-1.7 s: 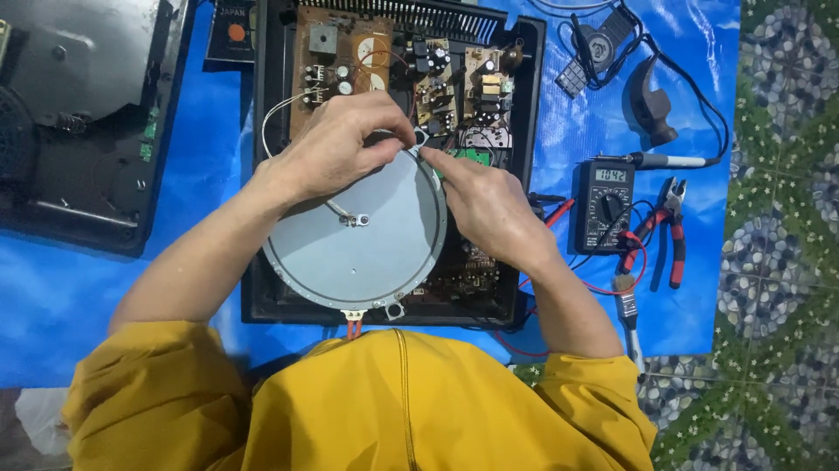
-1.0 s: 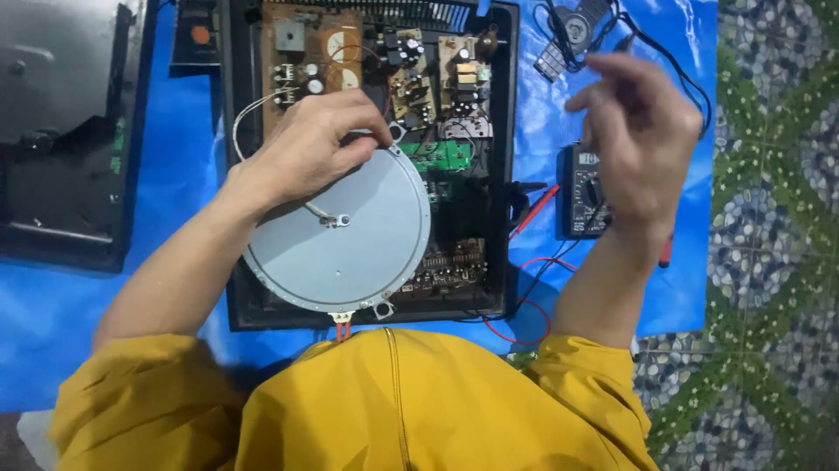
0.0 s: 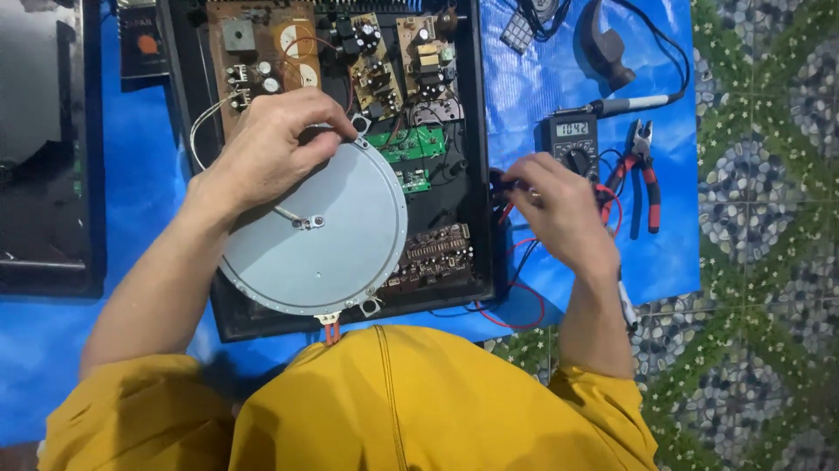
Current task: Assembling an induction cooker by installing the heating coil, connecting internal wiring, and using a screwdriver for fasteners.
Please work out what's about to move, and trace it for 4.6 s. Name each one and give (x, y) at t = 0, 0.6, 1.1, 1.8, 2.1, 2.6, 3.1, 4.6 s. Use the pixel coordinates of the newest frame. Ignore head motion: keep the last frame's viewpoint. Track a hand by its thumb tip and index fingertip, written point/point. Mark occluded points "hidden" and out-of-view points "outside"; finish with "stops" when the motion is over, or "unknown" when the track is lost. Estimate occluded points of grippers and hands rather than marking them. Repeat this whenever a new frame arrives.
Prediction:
small brass-capped screwdriver: (535, 196) (548, 219) (483, 228) (503, 215) (503, 200) (511, 103) (499, 99) (516, 102)
right hand: (512, 188)/(500, 181) (543, 205)/(523, 192) (459, 212)/(453, 207) (476, 207)/(469, 194) (475, 193)/(469, 180) (481, 93)/(477, 86) (477, 101)/(472, 93) (446, 106)/(452, 106)

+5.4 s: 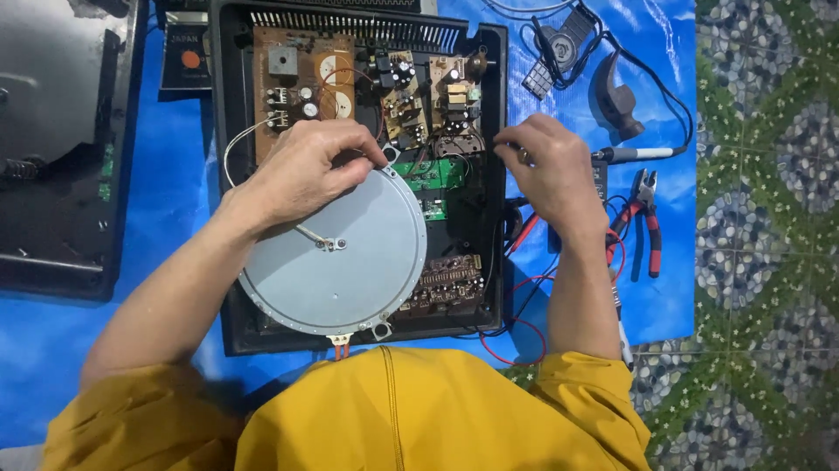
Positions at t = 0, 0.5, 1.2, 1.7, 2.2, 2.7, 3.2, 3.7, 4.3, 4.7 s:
small brass-capped screwdriver: (527, 156) (522, 173) (512, 170) (508, 157) (523, 168) (523, 169) (523, 169) (519, 169) (490, 165) (491, 161)
right hand: (500, 151)/(498, 146) (459, 183)/(464, 158) (464, 186)/(468, 168) (483, 157)/(475, 145) (464, 189)/(462, 167) (461, 182)/(460, 166) (457, 186)/(449, 164) (456, 193)/(462, 171) (460, 171)/(464, 151) (468, 161)/(460, 141)

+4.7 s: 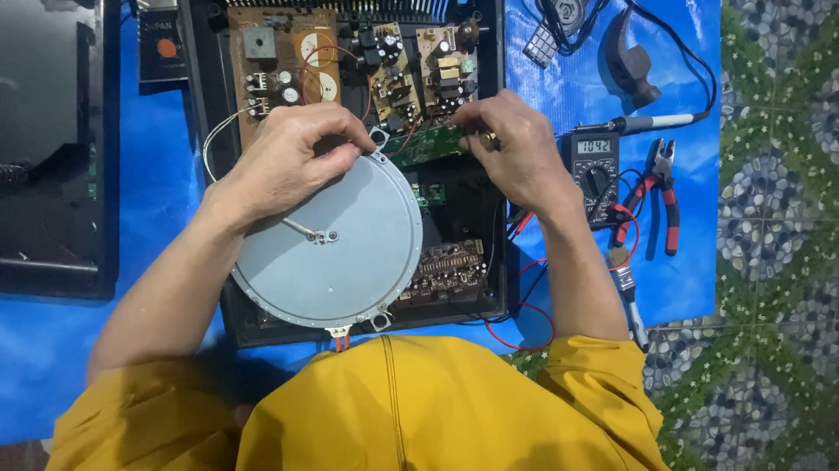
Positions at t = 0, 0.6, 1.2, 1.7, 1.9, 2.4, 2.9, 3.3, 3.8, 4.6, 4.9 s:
small brass-capped screwdriver: (493, 140) (494, 146) (543, 128) (520, 126) (495, 137) (515, 143) (536, 147) (524, 140) (549, 115) (553, 167) (551, 155)
long green circuit board: (427, 145) (430, 157) (457, 148) (442, 147) (432, 153) (423, 169) stops
right hand: (468, 141)/(459, 120) (474, 156)/(457, 128) (510, 139)/(507, 129) (482, 138)/(476, 120) (464, 150)/(460, 133) (494, 156)/(485, 127) (473, 155)/(462, 130) (473, 137)/(472, 126) (520, 112)/(521, 96) (513, 161)/(507, 148) (519, 146)/(513, 133)

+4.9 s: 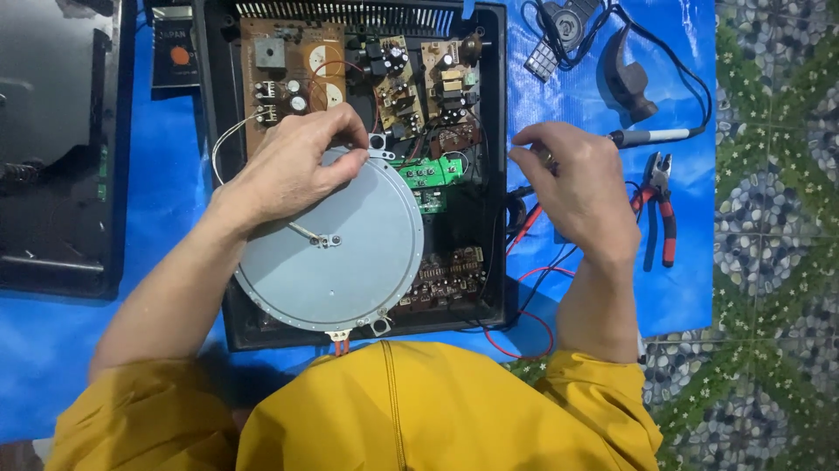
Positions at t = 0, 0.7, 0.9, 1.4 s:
small brass-capped screwdriver: (551, 161) (587, 159) (492, 211) (458, 259)
left hand: (357, 155)/(362, 147) (357, 151)/(355, 148) (356, 151)/(356, 148) (306, 174)/(305, 161)
right hand: (520, 152)/(514, 139) (544, 150)/(542, 137) (459, 217)/(450, 203) (430, 288)/(396, 256)

